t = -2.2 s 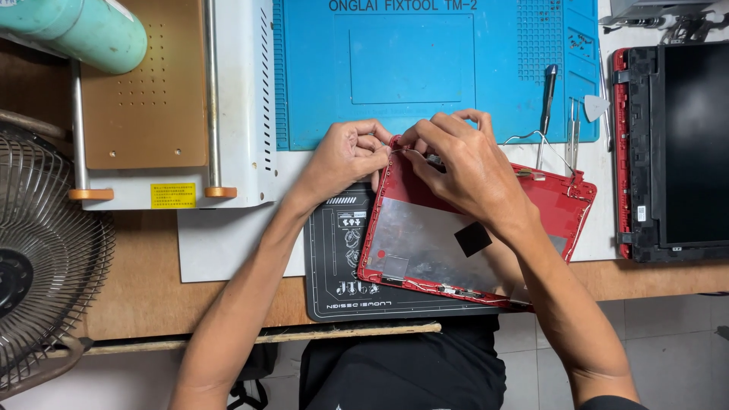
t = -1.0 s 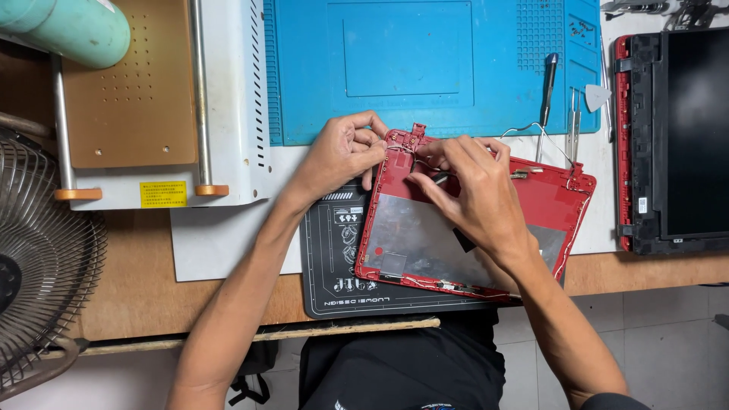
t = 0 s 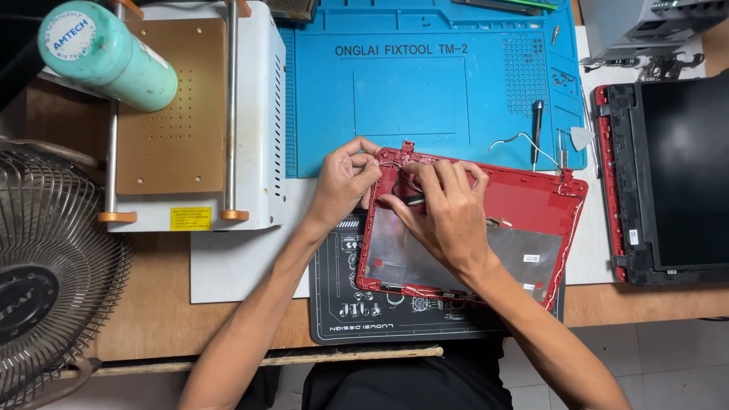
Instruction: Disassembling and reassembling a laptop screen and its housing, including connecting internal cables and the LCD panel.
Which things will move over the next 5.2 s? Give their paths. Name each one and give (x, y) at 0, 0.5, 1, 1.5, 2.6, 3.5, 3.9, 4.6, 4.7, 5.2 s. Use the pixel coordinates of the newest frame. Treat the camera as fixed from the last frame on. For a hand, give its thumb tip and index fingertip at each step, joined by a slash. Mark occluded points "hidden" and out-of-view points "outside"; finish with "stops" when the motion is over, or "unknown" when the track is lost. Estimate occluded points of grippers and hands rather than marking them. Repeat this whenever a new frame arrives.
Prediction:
red laptop screen back cover: (470, 230) (469, 211) stops
laptop display cable: (416, 202) (415, 190) (417, 187) (419, 190) (434, 184) (439, 182) (437, 173) stops
left hand: (375, 168)/(383, 160) (367, 163)/(374, 153) (366, 162)/(373, 152) (368, 160)/(375, 151) (378, 155)/(379, 149) (377, 152)/(378, 149) (379, 155)/(381, 151) (378, 155)/(382, 151) (378, 155)/(382, 151) (367, 153)/(380, 149)
right hand: (386, 193)/(406, 170) (393, 178)/(400, 164) (395, 179)/(399, 164) (399, 181)/(394, 164) (399, 183)/(395, 169) (410, 173)/(399, 155) (402, 155)/(400, 153) (396, 156)/(393, 154) stops

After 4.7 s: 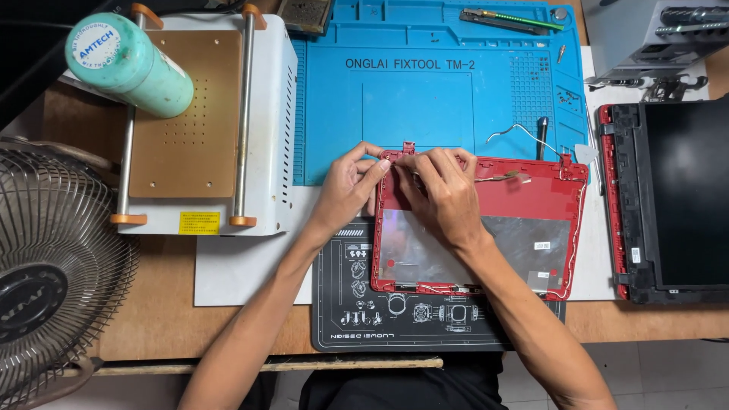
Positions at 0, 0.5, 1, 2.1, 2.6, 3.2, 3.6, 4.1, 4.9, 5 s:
right hand: (402, 166)/(401, 165) (401, 164)/(400, 164) (403, 173)/(400, 171) (403, 171)/(400, 170) (396, 189)/(402, 166) (414, 188)/(426, 171) (421, 188)/(431, 182) (423, 188)/(431, 183) (417, 194)/(408, 186) (418, 193)/(408, 183)

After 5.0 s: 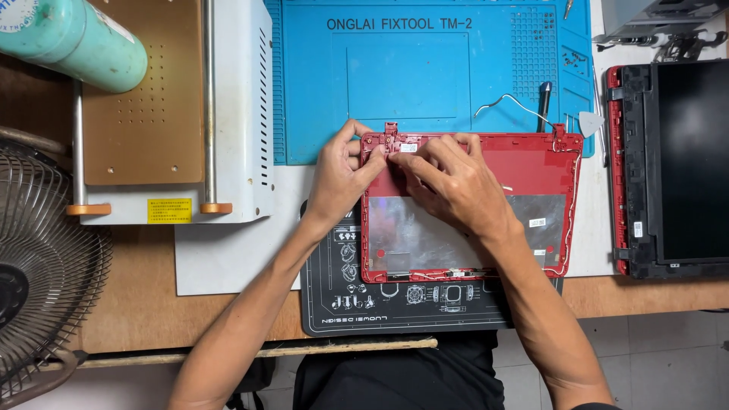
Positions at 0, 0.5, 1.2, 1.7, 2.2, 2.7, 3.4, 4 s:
laptop display cable: (435, 171) (434, 160) (432, 157) (432, 132) (430, 143) (431, 144) (436, 142) (430, 146)
left hand: (382, 152)/(379, 144) (383, 154)/(380, 141) (389, 157)/(388, 131) (389, 155)/(390, 133) stops
right hand: (411, 171)/(399, 161) (411, 143)/(406, 138) (421, 172)/(421, 153) (412, 130)/(414, 119) (401, 142)/(399, 127) (398, 146)/(398, 130) (403, 137)/(405, 132) (396, 141)/(399, 134)

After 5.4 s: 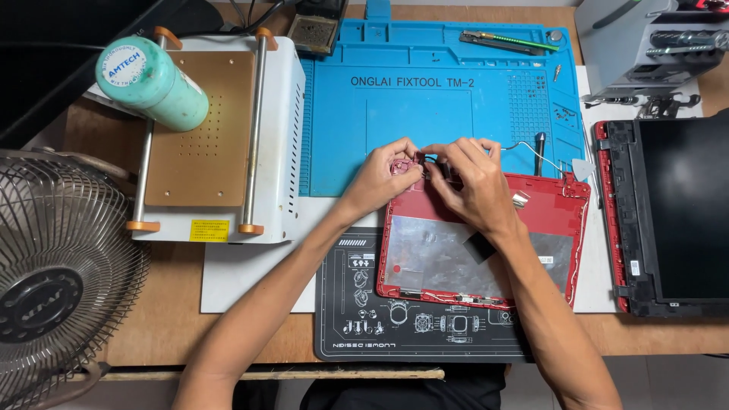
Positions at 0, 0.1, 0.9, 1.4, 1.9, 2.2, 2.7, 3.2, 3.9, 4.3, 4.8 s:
right hand: (427, 164)/(423, 153) (427, 166)/(425, 154) (435, 161)/(431, 154) (433, 160)/(432, 157) (433, 171)/(438, 171) (434, 168)/(434, 168) (433, 164)/(435, 163) (434, 166)/(437, 165) (433, 161)/(434, 157) (438, 156)/(435, 148) (440, 157)/(433, 151)

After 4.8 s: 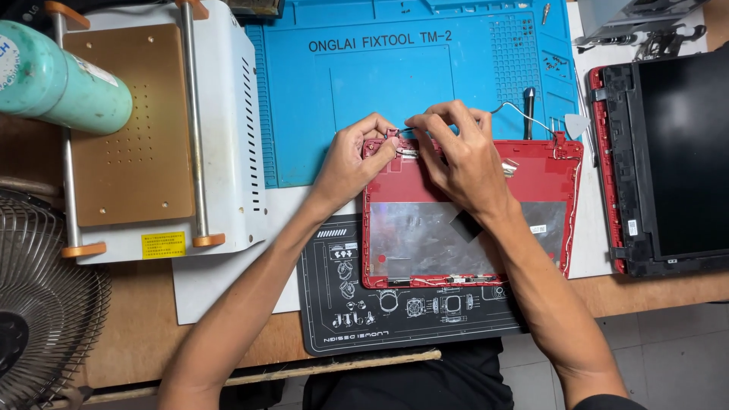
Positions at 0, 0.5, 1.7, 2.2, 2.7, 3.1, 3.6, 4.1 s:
laptop display cable: (436, 151) (439, 157) (440, 152) (445, 153) (441, 147) (452, 158) (463, 147) (460, 160)
right hand: (419, 131)/(411, 124) (423, 155)/(421, 151) (427, 153)/(418, 154) (431, 149)/(421, 157) (440, 149)/(436, 143) (467, 165)/(470, 161) (525, 146)/(515, 129) (489, 147)/(480, 154)

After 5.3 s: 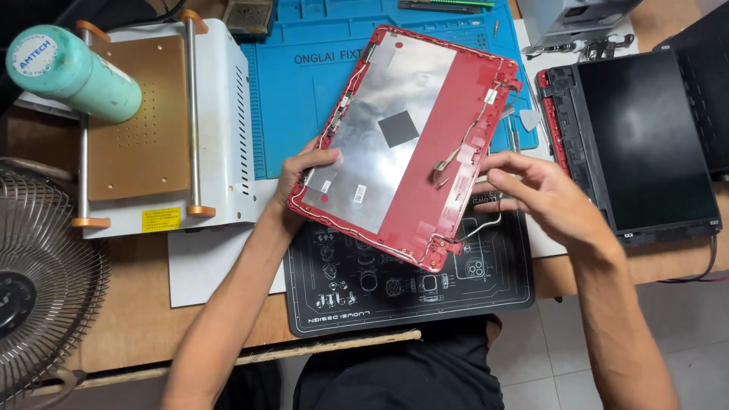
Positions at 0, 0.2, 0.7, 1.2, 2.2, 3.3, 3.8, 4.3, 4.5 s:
red laptop screen back cover: (406, 146) (419, 172) (417, 181) (408, 136) stops
laptop display cable: (468, 134) (477, 181) (451, 238) (360, 167) (362, 163) stops
left hand: (337, 155)/(342, 133) (336, 178)/(340, 161) (283, 114)/(343, 129) (324, 120)/(345, 101) (368, 131)/(339, 103) (608, 153)/(603, 153) (625, 146)/(593, 139) (619, 150)/(599, 139) (631, 147)/(598, 136)
right hand: (491, 172)/(475, 171) (576, 122)/(556, 136) (515, 149)/(499, 127) (471, 209)/(471, 187) (453, 208)/(483, 176) (676, 148)/(689, 135) (668, 145)/(705, 133) stops

